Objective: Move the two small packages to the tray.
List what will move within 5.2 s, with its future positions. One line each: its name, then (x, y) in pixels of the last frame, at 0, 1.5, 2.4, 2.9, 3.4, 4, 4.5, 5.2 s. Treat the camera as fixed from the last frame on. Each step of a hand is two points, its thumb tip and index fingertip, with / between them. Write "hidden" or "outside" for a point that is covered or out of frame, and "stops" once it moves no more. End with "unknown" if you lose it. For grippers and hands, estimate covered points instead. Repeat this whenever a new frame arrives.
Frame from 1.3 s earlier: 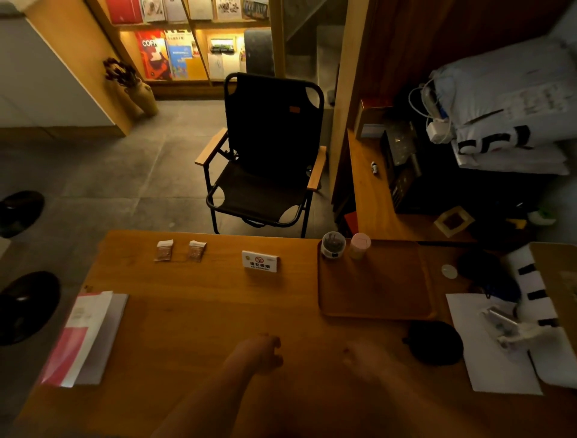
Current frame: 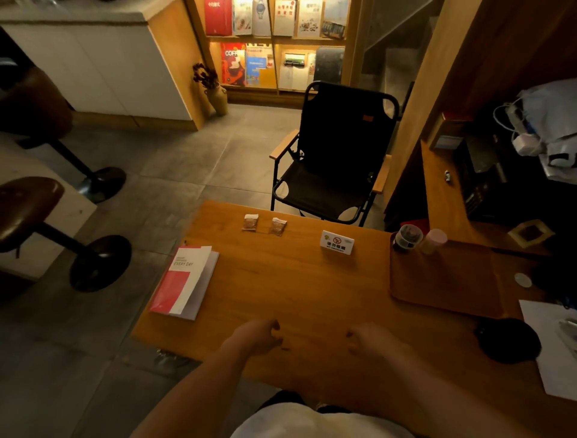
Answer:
small clear packet with white label: (251, 222) (251, 222) (251, 223) (247, 233) (254, 250) (294, 310) (359, 380) (392, 351)
small clear packet with white label: (278, 226) (278, 226) (276, 226) (278, 245) (288, 264) (338, 335) outside (449, 401)
left hand: (282, 336)/(278, 325) (237, 226)/(244, 220) (251, 225)/(249, 215) (247, 237)/(247, 226) (251, 256)/(255, 247) (289, 317)/(298, 306) (352, 382)/(361, 372) (384, 349)/(393, 344)
right hand: (348, 343)/(345, 329) (281, 238)/(282, 235) (274, 228)/(278, 220) (275, 250)/(279, 240) (282, 270)/(289, 261) (333, 342)/(347, 329) outside (446, 410)/(456, 396)

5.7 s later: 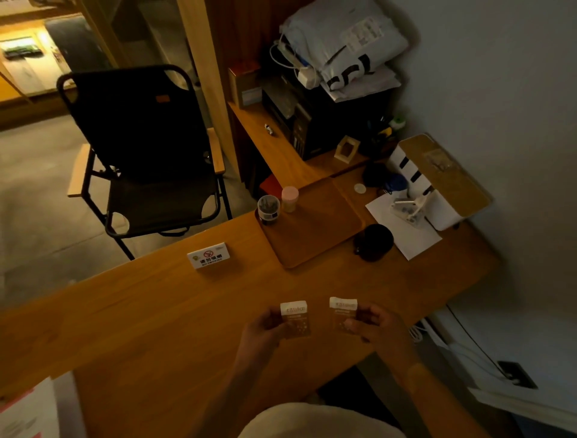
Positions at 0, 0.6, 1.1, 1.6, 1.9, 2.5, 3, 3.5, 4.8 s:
small clear packet with white label: (295, 318) (313, 275) (333, 243) (327, 221) (320, 215) (321, 210) (321, 208) (317, 204) (310, 198)
small clear packet with white label: (343, 313) (352, 258) (372, 232) (355, 210) (342, 208) (337, 209) (337, 206) (334, 201) (326, 191)
left hand: (289, 323)/(290, 313) (312, 282)/(309, 272) (334, 247)/(329, 239) (329, 222)/(319, 215) (319, 214)/(313, 207) (319, 209)/(310, 206) (330, 226)/(321, 210) (333, 221)/(320, 206) (327, 221)/(313, 207)
right hand: (346, 324)/(348, 309) (355, 264)/(355, 251) (377, 234)/(373, 221) (359, 210)/(355, 199) (346, 205)/(341, 197) (340, 206)/(337, 193) (347, 210)/(338, 204) (343, 212)/(333, 201) (341, 203)/(336, 199)

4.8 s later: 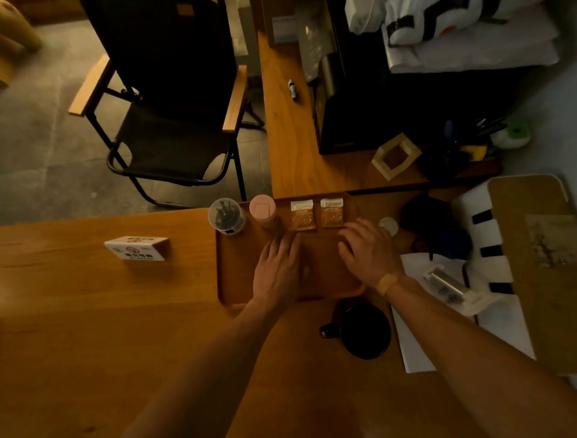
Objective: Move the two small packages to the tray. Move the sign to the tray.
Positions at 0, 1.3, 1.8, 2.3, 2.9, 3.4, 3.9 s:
white no-smoking sign: (137, 248) (137, 248) (137, 248) (137, 248) (137, 248) (140, 252) (145, 258)
left hand: (307, 264)/(298, 233) (164, 390)/(173, 359) (98, 403)/(114, 377) (107, 362)/(115, 334) (119, 267)/(110, 234) (125, 259)/(125, 236) (132, 272)/(130, 253)

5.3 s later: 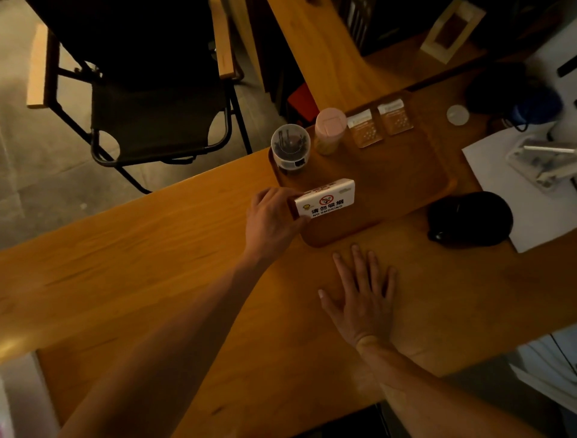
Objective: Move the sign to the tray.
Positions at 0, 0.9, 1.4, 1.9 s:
left hand: (308, 218)/(298, 192) (303, 218)/(291, 193) (302, 216)/(297, 199) (303, 223)/(298, 207)

